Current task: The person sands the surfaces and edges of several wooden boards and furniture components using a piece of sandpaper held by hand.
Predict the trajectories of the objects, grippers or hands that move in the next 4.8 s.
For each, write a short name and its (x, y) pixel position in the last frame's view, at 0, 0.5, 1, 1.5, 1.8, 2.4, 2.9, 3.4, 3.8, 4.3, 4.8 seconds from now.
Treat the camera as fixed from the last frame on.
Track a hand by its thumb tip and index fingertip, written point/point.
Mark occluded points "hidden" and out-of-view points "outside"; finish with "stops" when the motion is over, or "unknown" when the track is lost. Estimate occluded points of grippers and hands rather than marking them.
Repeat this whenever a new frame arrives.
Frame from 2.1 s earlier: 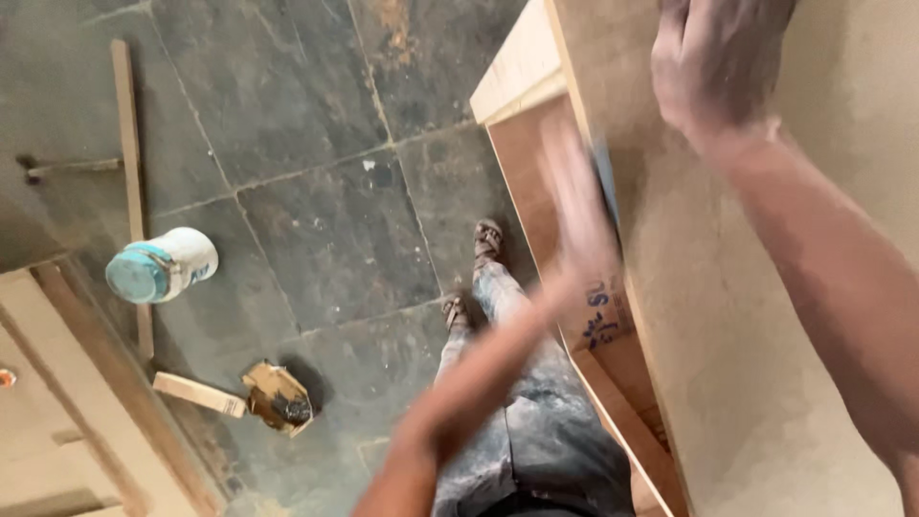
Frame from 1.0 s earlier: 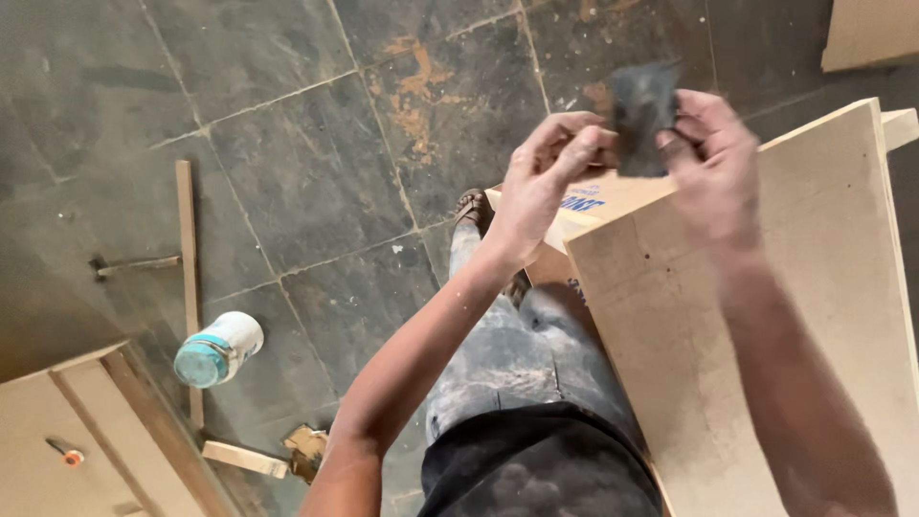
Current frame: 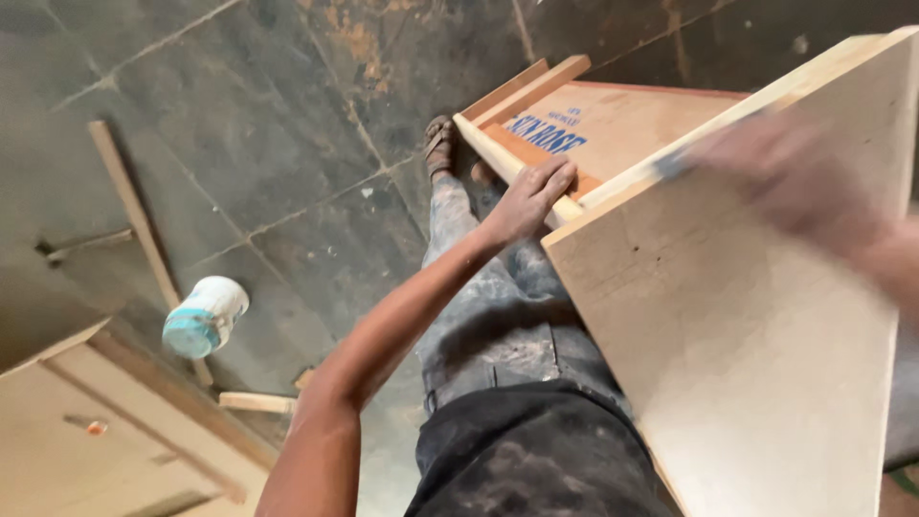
dark grey sandpaper piece: (678, 162) (791, 105) (795, 106) (842, 80) (582, 259) (550, 287) (581, 243) (679, 184) (834, 96) (819, 106) (823, 108)
left hand: (572, 170)/(567, 186) (571, 181)/(565, 200) (562, 191)/(553, 209) (561, 200)/(546, 216) (554, 206)/(541, 221) (551, 211)/(540, 223) (548, 213)/(537, 223) (540, 212)/(531, 226) stops
right hand: (704, 167)/(667, 162) (797, 137)/(756, 129) (791, 137)/(739, 124) (808, 108)/(758, 94) (668, 225)/(625, 222) (613, 270)/(574, 265) (634, 266)/(596, 238) (655, 243)/(655, 189) (789, 157)/(797, 102) (750, 183)/(770, 107) (758, 183)/(770, 116)

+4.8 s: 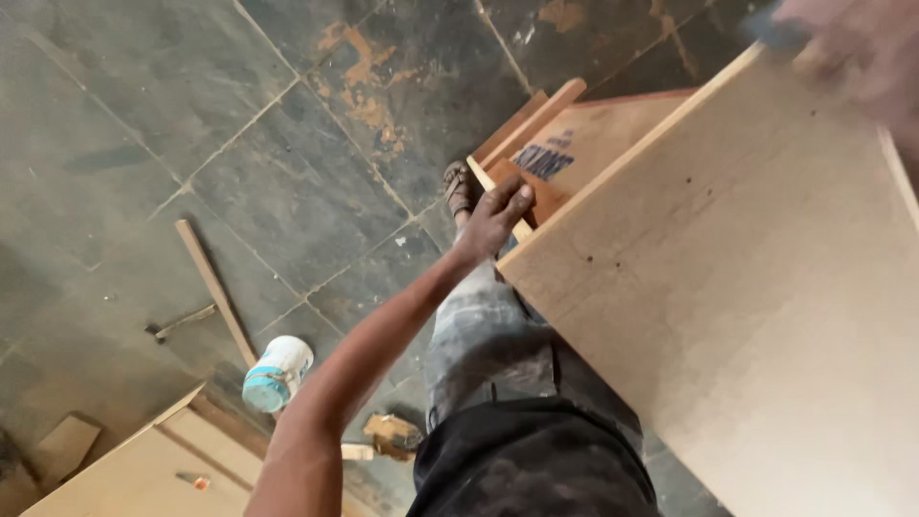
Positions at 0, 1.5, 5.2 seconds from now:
dark grey sandpaper piece: (773, 29) (514, 248) hidden
right hand: (730, 116)/(724, 49) (548, 267)/(519, 225) outside

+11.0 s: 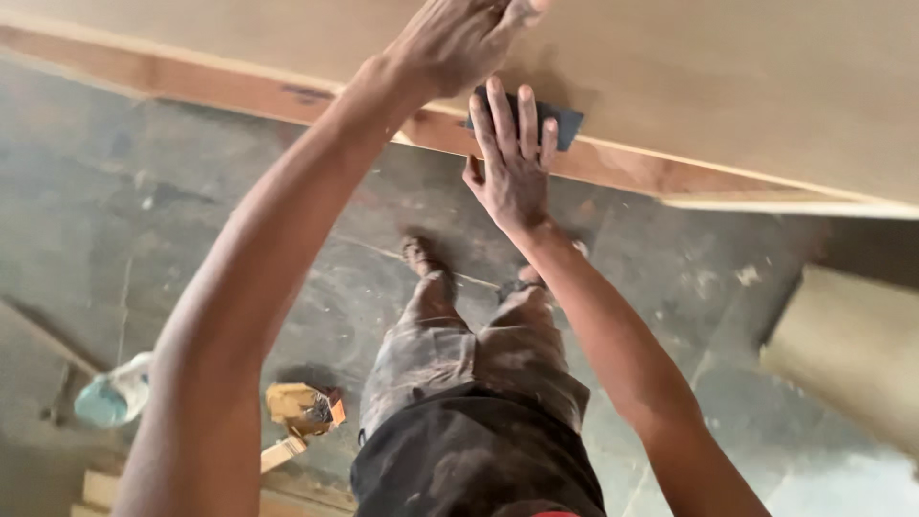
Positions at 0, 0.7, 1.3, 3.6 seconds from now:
dark grey sandpaper piece: (528, 121) (275, 69) outside outside
left hand: outside/(479, 16) (257, 139)/(196, 61) outside outside
right hand: (464, 150)/(470, 80) (306, 86)/(276, 44) outside outside

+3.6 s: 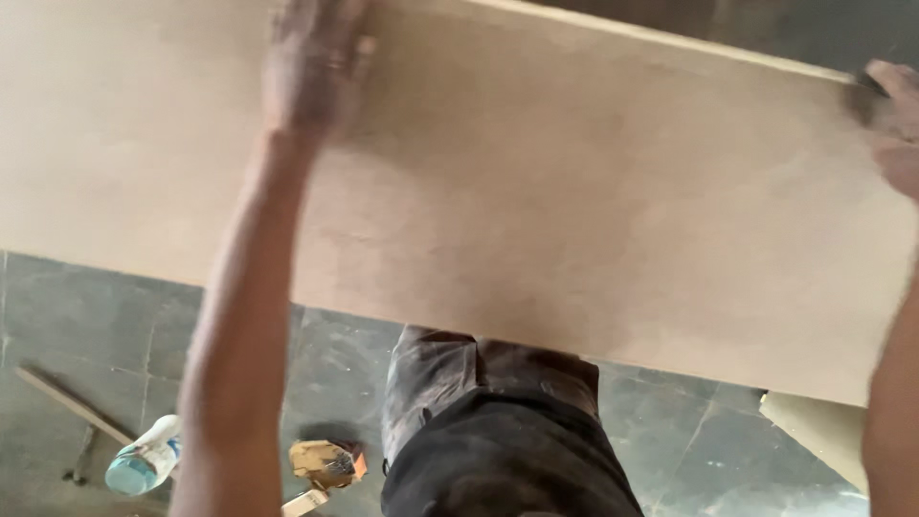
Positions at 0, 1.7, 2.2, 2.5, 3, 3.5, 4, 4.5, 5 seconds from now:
dark grey sandpaper piece: (866, 98) outside outside outside outside outside outside outside outside
right hand: (847, 101)/(850, 64) (324, 1)/outside outside unknown

